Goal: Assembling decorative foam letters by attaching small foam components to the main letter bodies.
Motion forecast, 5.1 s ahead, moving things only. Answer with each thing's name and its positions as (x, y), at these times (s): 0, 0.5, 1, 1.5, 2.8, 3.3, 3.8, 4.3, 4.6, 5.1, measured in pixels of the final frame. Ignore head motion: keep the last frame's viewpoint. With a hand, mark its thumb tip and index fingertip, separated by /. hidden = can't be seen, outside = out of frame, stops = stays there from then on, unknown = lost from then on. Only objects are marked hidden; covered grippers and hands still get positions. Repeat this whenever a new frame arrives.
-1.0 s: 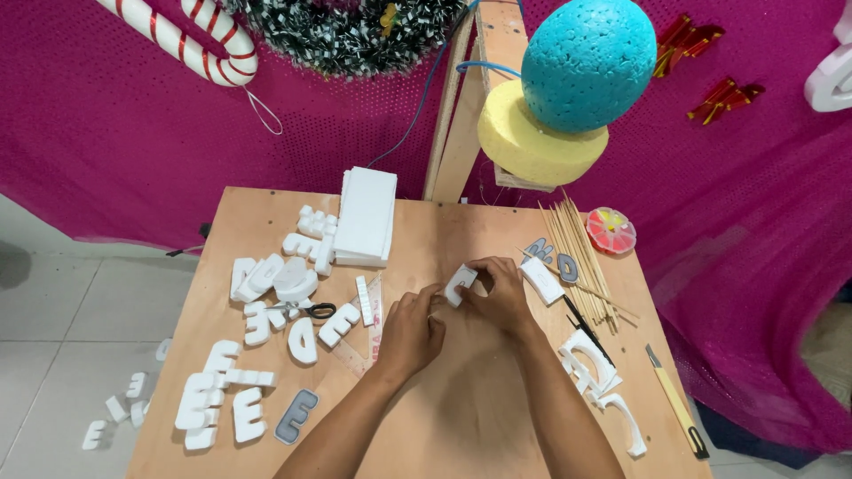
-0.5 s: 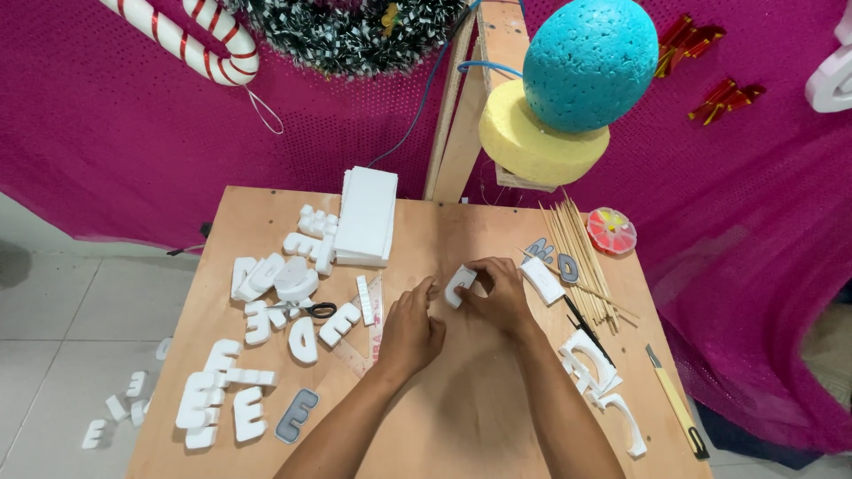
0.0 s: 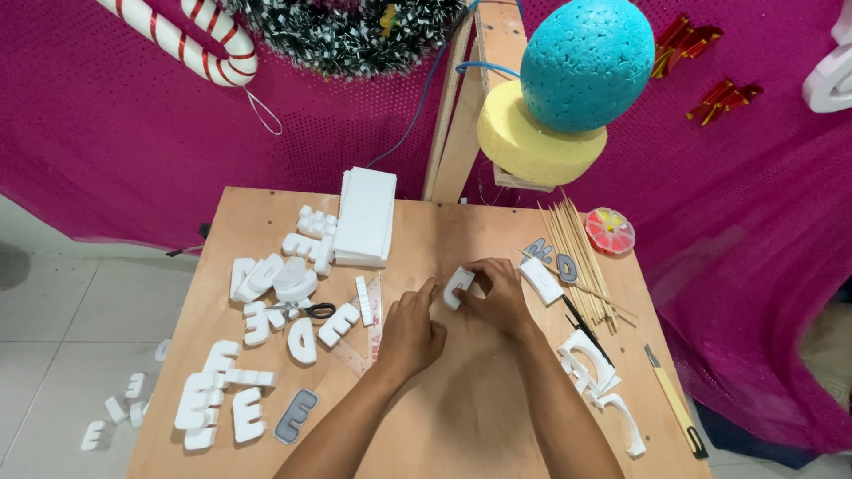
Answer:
left hand: (433, 328)/(431, 279) (431, 327)/(432, 281) (431, 327)/(433, 282) (431, 328)/(435, 283) (430, 326)/(436, 285) (442, 330)/(433, 278) (453, 328)/(432, 243) stops
right hand: (459, 292)/(464, 270) (456, 296)/(463, 271) (458, 297)/(462, 272) (456, 299)/(461, 273) (452, 300)/(457, 271) (454, 302)/(459, 272) (453, 304)/(461, 264) (454, 304)/(458, 269) (479, 280)/(471, 259) (487, 302)/(481, 271)

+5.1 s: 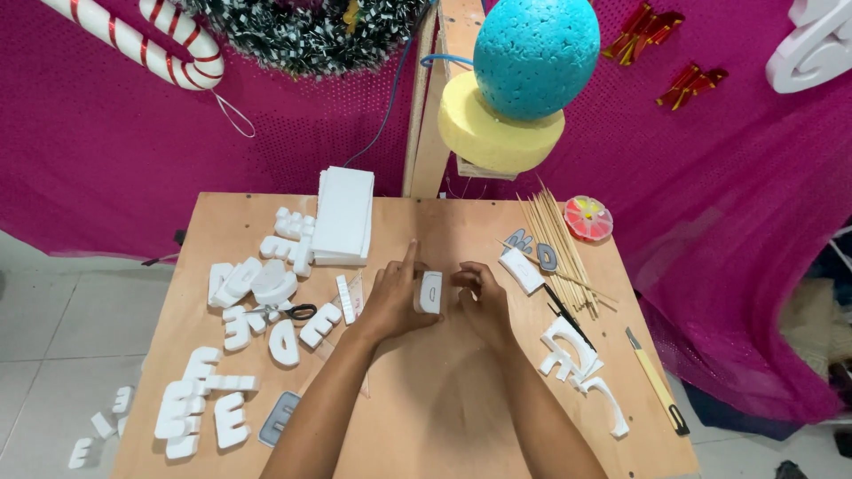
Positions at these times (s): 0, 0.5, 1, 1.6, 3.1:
right hand: (468, 295)/(461, 265) (457, 304)/(458, 271) (458, 305)/(458, 272) (456, 308)/(454, 275) (451, 311)/(450, 276)

